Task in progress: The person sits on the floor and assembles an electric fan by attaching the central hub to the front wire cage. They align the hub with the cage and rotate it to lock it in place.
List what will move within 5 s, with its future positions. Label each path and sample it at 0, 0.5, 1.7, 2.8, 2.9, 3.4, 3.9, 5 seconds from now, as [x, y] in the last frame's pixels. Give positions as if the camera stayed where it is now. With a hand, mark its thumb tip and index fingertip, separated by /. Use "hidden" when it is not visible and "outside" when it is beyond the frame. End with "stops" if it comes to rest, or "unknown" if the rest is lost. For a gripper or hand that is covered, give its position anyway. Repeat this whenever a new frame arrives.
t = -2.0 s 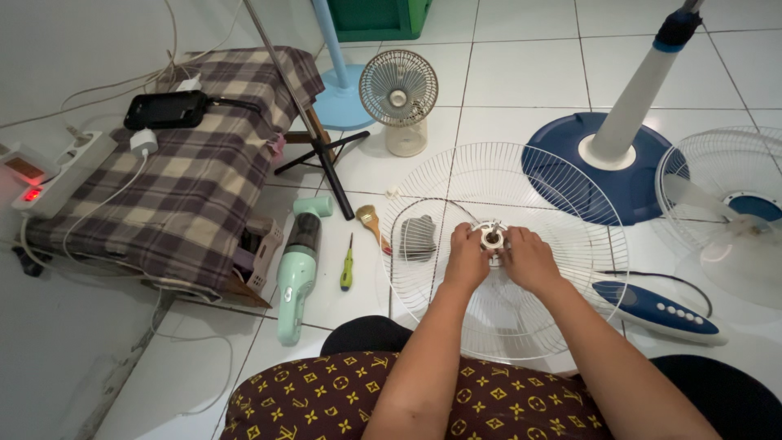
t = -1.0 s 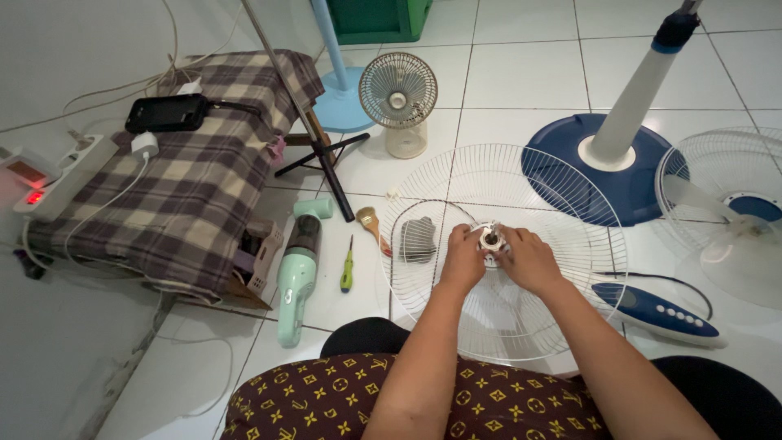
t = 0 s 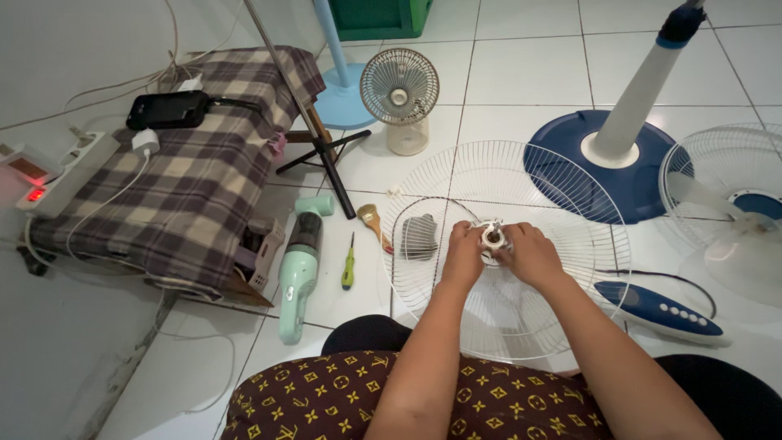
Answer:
fan motor body with blue control panel: [618, 299] [618, 299] [618, 299] [613, 313] stops

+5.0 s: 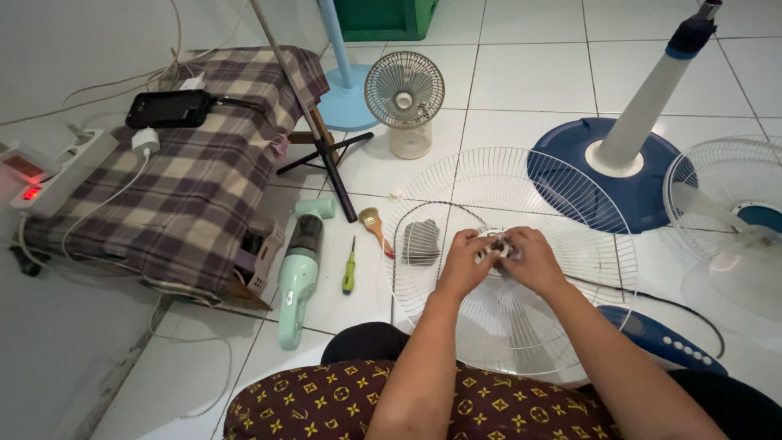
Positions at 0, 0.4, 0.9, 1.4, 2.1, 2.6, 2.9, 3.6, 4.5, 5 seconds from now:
white plastic hub lock nut: [497, 247] [500, 248] [499, 247] [501, 248] [497, 249] [494, 246] [494, 248] [494, 246] [471, 239] [467, 241]
white wire fan cage: [511, 260] [510, 261] [508, 260] [509, 262] [503, 262] [502, 259] [504, 263] [507, 261] [477, 250] [475, 250]
fan motor body with blue control panel: [618, 328] [615, 329] [615, 327] [619, 326] [615, 328] [615, 319] [614, 319] [612, 316] [595, 302] [595, 303]
left hand: [497, 255]/[494, 237] [490, 250]/[491, 236] [487, 247]/[486, 239] [486, 249]/[484, 247] [489, 257]/[484, 241] [487, 255]/[481, 243] [488, 257]/[480, 245] [485, 262]/[480, 240] [467, 257]/[458, 237] [462, 256]/[452, 239]
right hand: [502, 260]/[505, 240] [495, 258]/[504, 235] [492, 257]/[506, 238] [498, 263]/[504, 242] [498, 266]/[504, 235] [500, 262]/[503, 238] [500, 264]/[506, 240] [497, 260]/[505, 241] [475, 272]/[487, 242] [478, 275]/[482, 243]

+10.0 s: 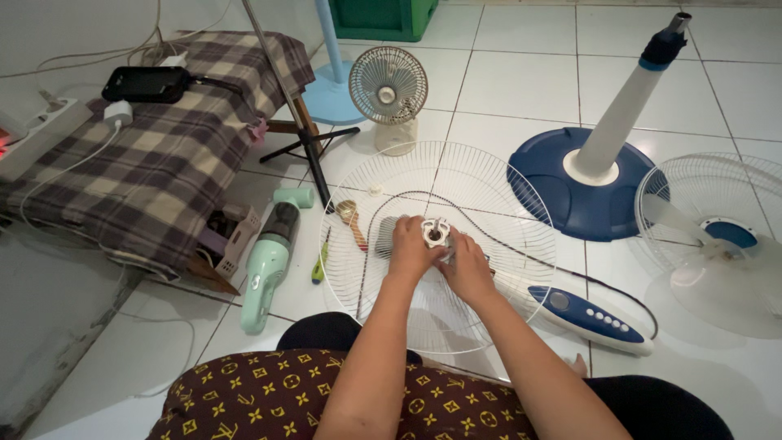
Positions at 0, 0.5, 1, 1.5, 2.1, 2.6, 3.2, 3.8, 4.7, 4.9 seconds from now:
left hand: [443, 252]/[420, 223] [444, 250]/[427, 233] [441, 245]/[422, 233] [437, 237]/[422, 220] [426, 231]/[420, 226] stops

